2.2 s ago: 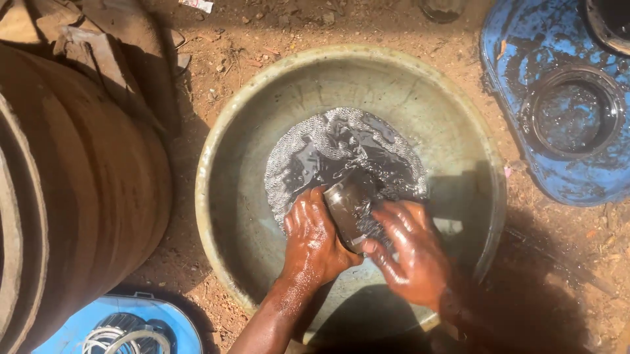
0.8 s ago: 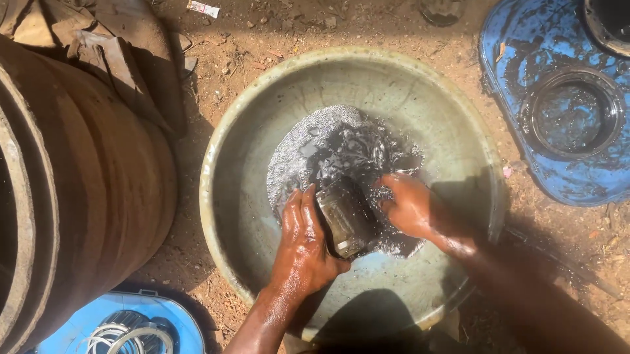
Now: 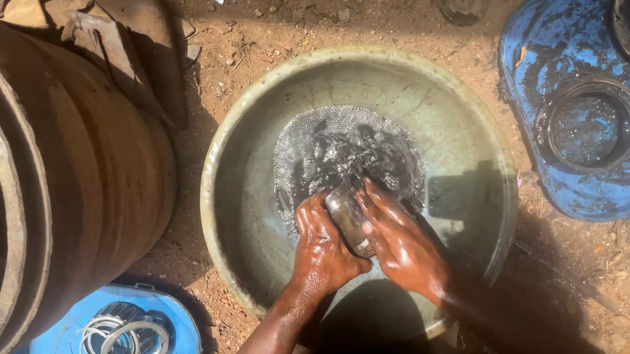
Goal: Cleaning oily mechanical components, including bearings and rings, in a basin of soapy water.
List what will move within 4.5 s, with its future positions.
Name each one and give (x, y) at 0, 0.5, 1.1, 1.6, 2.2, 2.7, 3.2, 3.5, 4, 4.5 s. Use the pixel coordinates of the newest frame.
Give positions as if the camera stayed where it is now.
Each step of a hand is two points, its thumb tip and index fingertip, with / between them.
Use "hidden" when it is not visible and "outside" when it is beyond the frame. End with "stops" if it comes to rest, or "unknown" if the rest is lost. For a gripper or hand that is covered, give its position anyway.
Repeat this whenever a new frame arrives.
metal cylindrical sleeve: (351, 216) (357, 224) (358, 212) (350, 225) (349, 224) (348, 218) (348, 208) (352, 214) (345, 215) (336, 215)
left hand: (366, 262)/(321, 195) (351, 267)/(320, 194) (363, 264)/(325, 182) (360, 268)/(319, 190) (342, 266)/(311, 190) (357, 259)/(322, 181) (367, 247)/(329, 177) (368, 253)/(324, 178) (360, 246)/(322, 181) (350, 273)/(291, 183)
right hand: (367, 233)/(360, 199) (360, 179)/(355, 173) (394, 228)/(391, 198) (341, 200)/(330, 167) (365, 189)/(354, 160) (398, 204)/(389, 185) (357, 224)/(358, 177) (355, 200)/(349, 159) (350, 212)/(335, 175) (395, 190)/(387, 159)

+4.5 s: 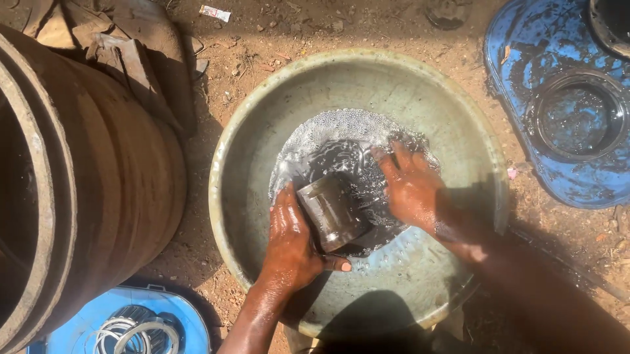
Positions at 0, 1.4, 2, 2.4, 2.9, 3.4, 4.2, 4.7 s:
metal cylindrical sleeve: (333, 212) (348, 211) (353, 212) (348, 207) (360, 218) (351, 220) (352, 206) (360, 195)
left hand: (348, 268)/(291, 183) (367, 236)/(327, 184) (363, 276)/(310, 179) (354, 251)/(316, 181) (353, 250)/(331, 186) (348, 259)/(321, 189) (349, 253)/(320, 176) (369, 230)/(343, 186)
right hand: (392, 191)/(384, 163) (342, 185)/(348, 150) (392, 221)/(393, 185) (398, 227)/(399, 200) (350, 182)/(357, 143) (363, 219)/(357, 178) (401, 217)/(395, 201) (357, 228)/(356, 203)

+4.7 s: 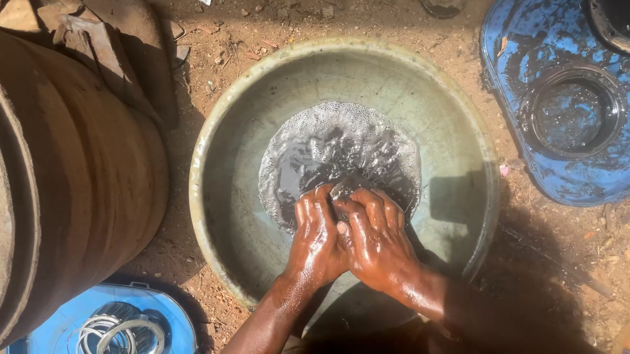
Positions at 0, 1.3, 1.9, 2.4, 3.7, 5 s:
metal cylindrical sleeve: (345, 195) (336, 222) (333, 224) (329, 201) (324, 169) (330, 167)
steel wool scrubber: hidden (365, 211) hidden hidden hidden (389, 230)
left hand: (355, 231)/(328, 185) (347, 283)/(298, 187) (332, 274)/(298, 185) (345, 249)/(281, 174) (329, 175)/(280, 135) (339, 169)/(285, 129)
right hand: (342, 230)/(341, 203) (369, 184)/(375, 162) (383, 224)/(367, 203) (387, 219)/(378, 199) (375, 224)/(356, 176) (400, 200)/(396, 193)

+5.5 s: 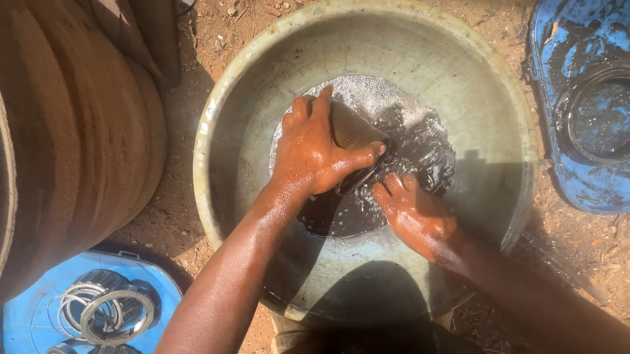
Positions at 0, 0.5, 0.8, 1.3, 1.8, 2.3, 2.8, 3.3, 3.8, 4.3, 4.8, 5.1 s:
metal cylindrical sleeve: (352, 141) (349, 131) (357, 137) (353, 137) (353, 135) (357, 134) (360, 139) (366, 150) (364, 151) (367, 149) (368, 139) (364, 155)
steel wool scrubber: (384, 203) (374, 190) (359, 187) (361, 191) (351, 194) (341, 197) (364, 191) (388, 185) (374, 204) (382, 183) (342, 187) (351, 187)
left hand: (382, 151)/(322, 84) (369, 140)/(326, 82) (372, 156)/(345, 97) (372, 153)/(341, 95) (368, 150)/(340, 94) (377, 149)/(338, 97) (381, 151)/(343, 94) (348, 136)/(336, 112) (328, 110)/(312, 103) (348, 138)/(330, 112) (343, 102)/(354, 103) (360, 111)/(360, 110)
right hand: (390, 204)/(387, 187) (380, 179)/(388, 158) (390, 214)/(357, 188) (359, 199)/(354, 184) (377, 197)/(367, 170) (352, 189)/(344, 182) (350, 197)/(358, 186) (404, 150)/(391, 150) (360, 204)/(373, 191) (396, 154)/(390, 159) (349, 190)/(351, 181) (378, 200)/(377, 194)

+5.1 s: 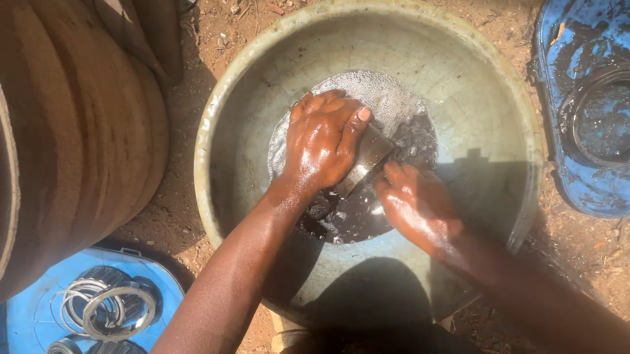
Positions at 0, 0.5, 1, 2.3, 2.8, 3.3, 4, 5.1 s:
metal cylindrical sleeve: (364, 157) (343, 166) (337, 150) (345, 151) (350, 164) (348, 173) (374, 193) (365, 196)
steel wool scrubber: (350, 189) (366, 189) (384, 188) hidden hidden hidden hidden hidden
left hand: (361, 114)/(360, 113) (281, 134)/(327, 114) (324, 153)/(399, 134) (297, 116)/(315, 128) (305, 129)/(323, 137) (292, 123)/(330, 128) (380, 170)/(384, 157) (386, 169)/(384, 156)
right hand: (377, 203)/(376, 196) (408, 193)/(405, 167) (391, 200)/(396, 174) (414, 184)/(406, 173) (412, 235)/(398, 199) (459, 220)/(431, 185) (380, 228)/(359, 214) (366, 227)/(356, 217)

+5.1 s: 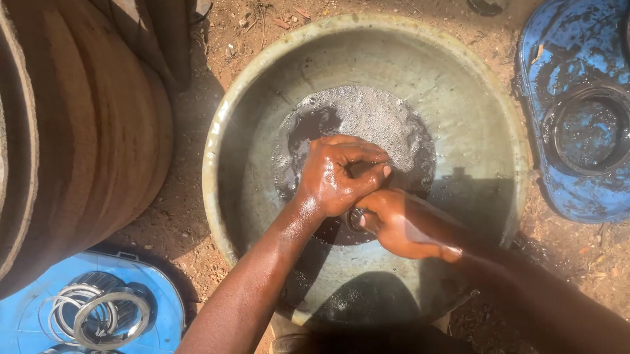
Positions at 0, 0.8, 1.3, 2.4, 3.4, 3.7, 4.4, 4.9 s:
metal cylindrical sleeve: (366, 197) (369, 193) (370, 199) (383, 178) (364, 159) (359, 159) (363, 162) (360, 157)
left hand: (386, 171)/(384, 160) (397, 168)/(392, 158) (405, 174)/(394, 166) (399, 149)/(373, 124) (369, 167)/(359, 122) (363, 154)/(358, 118) (379, 168)/(373, 132) (375, 161)/(370, 127)
right hand: (366, 228)/(355, 219) (367, 217)/(357, 210) (365, 218)/(356, 200) (397, 182)/(390, 168) (401, 216)/(386, 173) (386, 242)/(377, 197) (357, 204)/(338, 190) (342, 197)/(336, 192)

